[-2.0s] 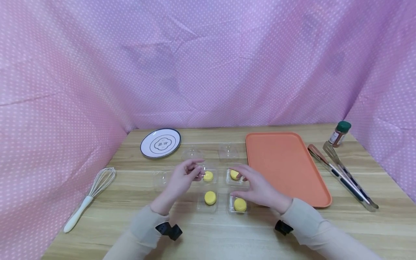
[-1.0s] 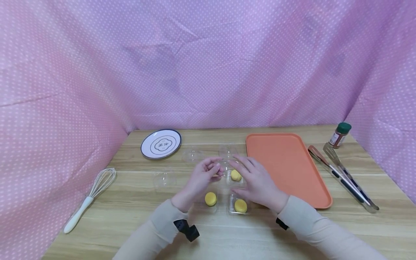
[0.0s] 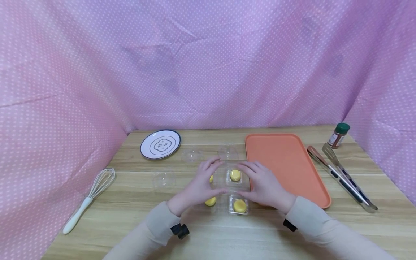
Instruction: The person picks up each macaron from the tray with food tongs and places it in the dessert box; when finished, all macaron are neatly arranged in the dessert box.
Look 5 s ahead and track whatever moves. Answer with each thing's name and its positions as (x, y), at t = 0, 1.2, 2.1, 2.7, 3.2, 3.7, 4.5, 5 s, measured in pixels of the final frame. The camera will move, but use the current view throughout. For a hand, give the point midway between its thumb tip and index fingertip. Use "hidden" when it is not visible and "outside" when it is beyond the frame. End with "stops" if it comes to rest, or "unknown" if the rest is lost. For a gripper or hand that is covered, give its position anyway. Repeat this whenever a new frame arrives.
clear plastic dome lid: (231, 177) (236, 194) (238, 201) stops
left hand: (225, 177) (230, 196) (231, 203) stops
right hand: (235, 181) (238, 198) (239, 204) stops

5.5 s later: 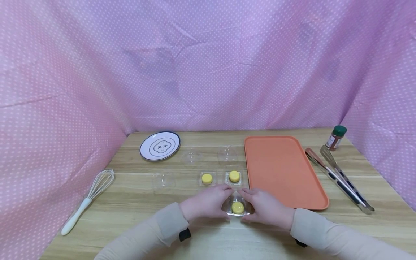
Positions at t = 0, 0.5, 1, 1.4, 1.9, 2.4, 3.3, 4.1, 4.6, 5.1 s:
left hand: (231, 208) (232, 209) (232, 205) (228, 198) (211, 189) (191, 181) (174, 178) (172, 180) (170, 181) (167, 183)

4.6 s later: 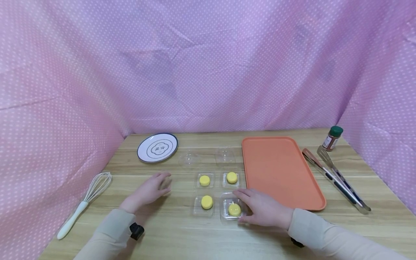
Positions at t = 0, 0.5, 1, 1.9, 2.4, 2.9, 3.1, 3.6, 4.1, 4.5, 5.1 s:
clear plastic dome lid: (161, 183) (161, 183) (161, 181) (164, 176) (172, 172) (186, 165) (191, 164) (203, 166) (214, 168) (219, 173) (224, 175)
left hand: (167, 183) (164, 185) (162, 180) (163, 174) (171, 171) (183, 164) (187, 163) (196, 161) (204, 160) (211, 164) (217, 165)
right hand: (234, 209) (233, 208) (234, 208) (233, 208) (234, 207) (231, 200) (230, 195) (230, 182) (224, 177) (223, 176) (225, 180)

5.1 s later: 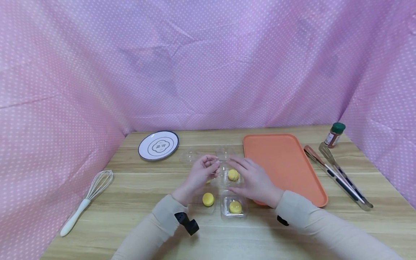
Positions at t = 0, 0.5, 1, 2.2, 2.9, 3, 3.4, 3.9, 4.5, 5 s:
left hand: (218, 163) (219, 166) (221, 174) (224, 171) (225, 173) stops
right hand: (226, 177) (227, 178) (230, 178) (233, 172) (232, 173) (232, 175) stops

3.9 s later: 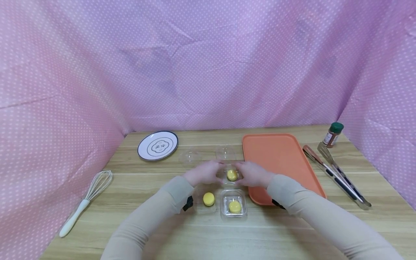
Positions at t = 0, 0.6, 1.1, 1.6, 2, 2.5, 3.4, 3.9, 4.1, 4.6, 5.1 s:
left hand: (225, 176) (225, 176) (224, 174) (218, 169) (207, 165) (197, 162) (195, 160) (193, 161) (192, 161) (190, 161) (186, 162)

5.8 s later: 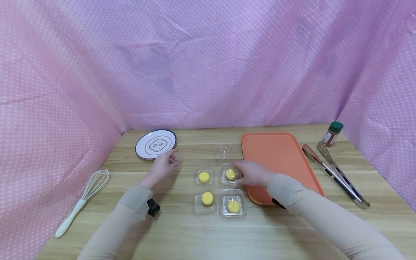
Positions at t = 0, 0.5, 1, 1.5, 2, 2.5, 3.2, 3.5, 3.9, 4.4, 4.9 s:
clear plastic dome lid: (179, 155) (179, 154) (187, 160) (194, 166) (200, 172) (205, 174) (207, 175) (207, 175) (206, 179) (205, 188) (204, 197)
left hand: (175, 157) (176, 155) (182, 159) (188, 163) (192, 167) (199, 166) (201, 167) (201, 169) (203, 177) (197, 187) (196, 198)
right hand: (230, 175) (230, 174) (229, 174) (224, 175) (216, 177) unknown

